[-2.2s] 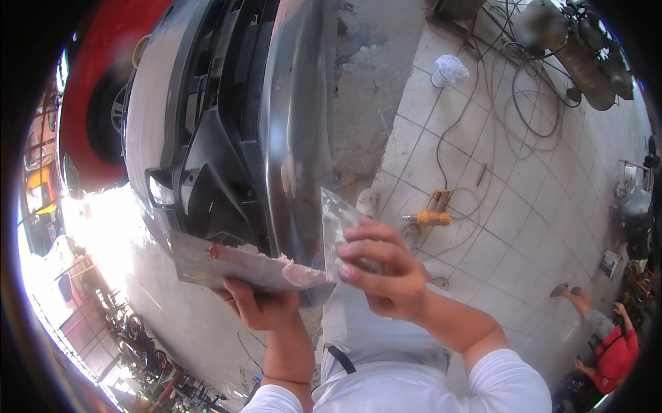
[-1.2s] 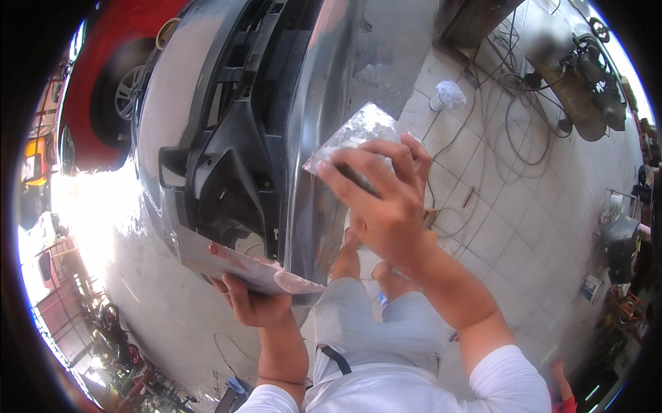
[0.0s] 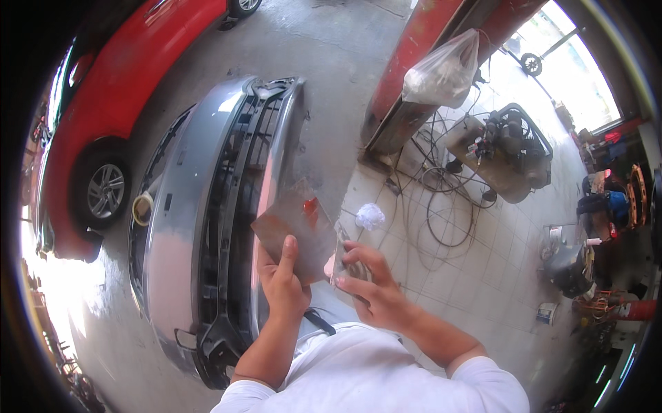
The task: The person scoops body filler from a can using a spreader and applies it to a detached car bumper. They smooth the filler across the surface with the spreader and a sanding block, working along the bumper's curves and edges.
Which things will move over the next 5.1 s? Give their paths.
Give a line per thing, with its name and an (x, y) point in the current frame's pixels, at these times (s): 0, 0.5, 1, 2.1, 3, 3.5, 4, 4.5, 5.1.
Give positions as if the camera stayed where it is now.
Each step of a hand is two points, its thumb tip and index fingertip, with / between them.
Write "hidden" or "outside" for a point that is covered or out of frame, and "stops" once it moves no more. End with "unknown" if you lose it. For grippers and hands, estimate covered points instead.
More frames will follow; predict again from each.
metal mixing plate with pink filler: (296, 232) (268, 112) (258, 101) (264, 116) (264, 114) (266, 111) (267, 109) (267, 109) (270, 98)
small metal filler spreader: (344, 258) (339, 150) (329, 93) (305, 92) (307, 88) (307, 90) (305, 101) (302, 102) (318, 83)
left hand: (287, 236)/(282, 221) (267, 117)/(250, 112) (252, 96)/(256, 99) (254, 109)/(258, 113) (256, 107)/(260, 113) (259, 105)/(264, 111) (261, 103)/(266, 109) (261, 104)/(266, 110) (271, 93)/(259, 96)
right hand: (354, 284)/(338, 277) (351, 171)/(332, 148) (329, 100)/(325, 87) (305, 105)/(300, 92) (308, 101)/(302, 87) (309, 102)/(302, 89) (301, 110)/(298, 100) (300, 114)/(297, 102) (326, 94)/(320, 76)

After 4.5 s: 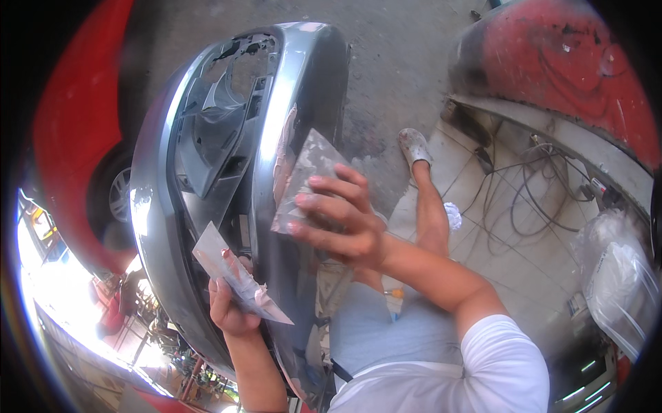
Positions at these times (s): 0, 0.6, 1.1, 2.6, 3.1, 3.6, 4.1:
metal mixing plate with pink filler: (235, 274) (225, 292) (228, 282) (222, 274) (243, 273) stops
small metal filler spreader: (310, 184) (330, 236) (342, 116) (338, 130) (312, 170) (308, 247) (345, 98)
left hand: (217, 279)/(233, 260) (220, 316)/(202, 278) (212, 299)/(222, 268) (203, 288)/(206, 261) (228, 287)/(230, 257) (217, 284)/(223, 258) (226, 293)/(229, 262)
right hand: (309, 236)/(292, 230) (365, 266)/(327, 257) (357, 144)/(322, 103) (349, 154)/(319, 113) (318, 193)/(296, 142) (321, 245)/(299, 208) (337, 89)/(330, 64)

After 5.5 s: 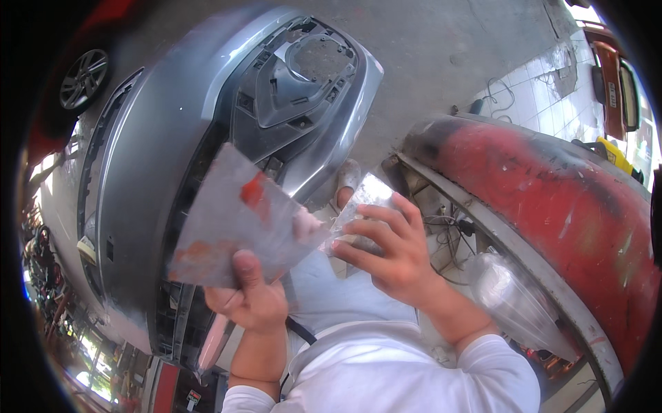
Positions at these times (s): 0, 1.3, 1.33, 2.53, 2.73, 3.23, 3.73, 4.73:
metal mixing plate with pink filler: (240, 222) (237, 184) (236, 183) (230, 188) (229, 189) (285, 207) (245, 208) (246, 209)
small metal filler spreader: (362, 212) (366, 146) (366, 144) (363, 158) (373, 165) (355, 242) (372, 157) (369, 157)
left hand: (247, 253)/(215, 222) (218, 201)/(224, 187) (219, 201)/(223, 187) (213, 201)/(210, 186) (209, 201)/(209, 188) (266, 223)/(264, 196) (224, 224)/(227, 203) (227, 224)/(233, 202)
right hand: (368, 249)/(344, 244) (384, 176)/(361, 164) (385, 176)/(361, 164) (353, 187)/(345, 179) (362, 190)/(353, 182) (343, 265)/(333, 255) (381, 177)/(360, 138) (380, 177)/(358, 136)

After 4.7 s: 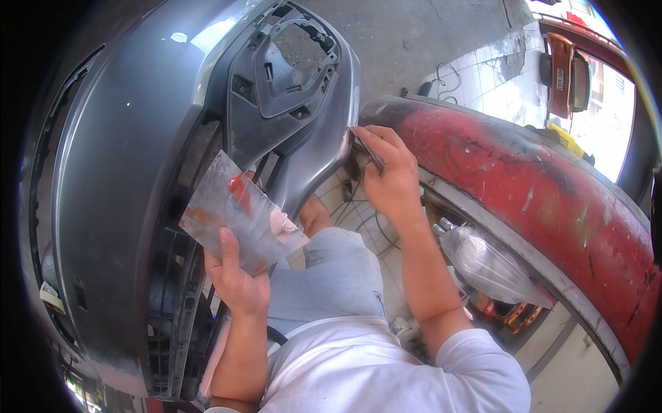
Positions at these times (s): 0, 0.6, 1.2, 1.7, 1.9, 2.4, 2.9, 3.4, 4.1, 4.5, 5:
metal mixing plate with pink filler: (239, 214) (260, 217) (294, 258) (285, 261) (266, 253) (280, 229) (259, 246) (289, 249) (280, 261) (283, 252) (292, 244)
small metal filler spreader: (367, 149) (345, 264) (372, 120) (351, 166) (335, 216) (388, 139) (366, 125) (375, 212) (370, 140) (371, 180) (370, 113)
left hand: (223, 235)/(219, 207) (243, 242)/(235, 212) (278, 277)/(280, 248) (270, 284)/(278, 253) (248, 279)/(250, 248) (261, 251)/(265, 223) (247, 272)/(238, 235) (278, 278)/(269, 239) (272, 287)/(261, 251) (275, 277)/(260, 246) (285, 266)/(264, 233)
right hand: (377, 168)/(357, 128) (335, 271)/(319, 254) (396, 131)/(376, 118) (375, 183)/(347, 166) (364, 244)/(336, 232) (396, 158)/(386, 137) (380, 144)/(366, 128) (385, 239)/(372, 236) (372, 164)/(356, 153) (375, 195)/(365, 191) (376, 123)/(371, 108)

